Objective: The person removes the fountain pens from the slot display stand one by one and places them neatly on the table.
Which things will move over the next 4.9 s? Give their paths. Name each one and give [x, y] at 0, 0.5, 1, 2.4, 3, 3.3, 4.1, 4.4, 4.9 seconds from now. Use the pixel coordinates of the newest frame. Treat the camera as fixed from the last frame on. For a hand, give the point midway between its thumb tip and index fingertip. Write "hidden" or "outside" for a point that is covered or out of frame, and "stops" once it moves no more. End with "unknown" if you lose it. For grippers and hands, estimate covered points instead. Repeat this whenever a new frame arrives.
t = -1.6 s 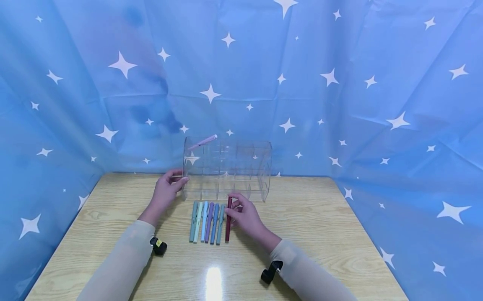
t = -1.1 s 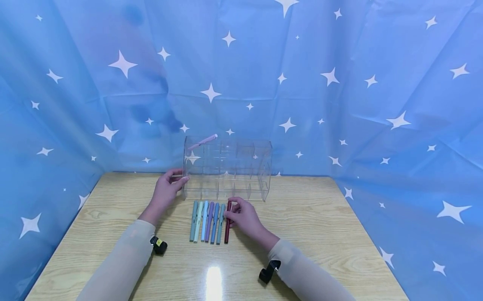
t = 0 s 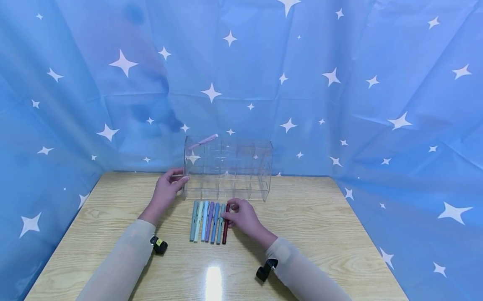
pale lilac fountain pen: [203, 142] [203, 142] [203, 142] [203, 142] [203, 141] [203, 142] [215, 134] [221, 134] [224, 140]
right hand: [229, 209] [232, 206] [237, 202] [216, 138] [216, 134] [215, 133] [231, 124] [237, 125] [240, 128]

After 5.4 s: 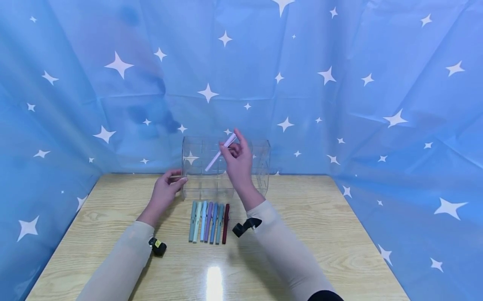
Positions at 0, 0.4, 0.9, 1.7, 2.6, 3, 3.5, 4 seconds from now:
pale lilac fountain pen: [221, 152] [228, 167] [230, 186] [233, 212] [233, 218] [233, 220] stops
right hand: [234, 136] [237, 150] [237, 168] [235, 193] [236, 201] [236, 203] [237, 206] [236, 208]

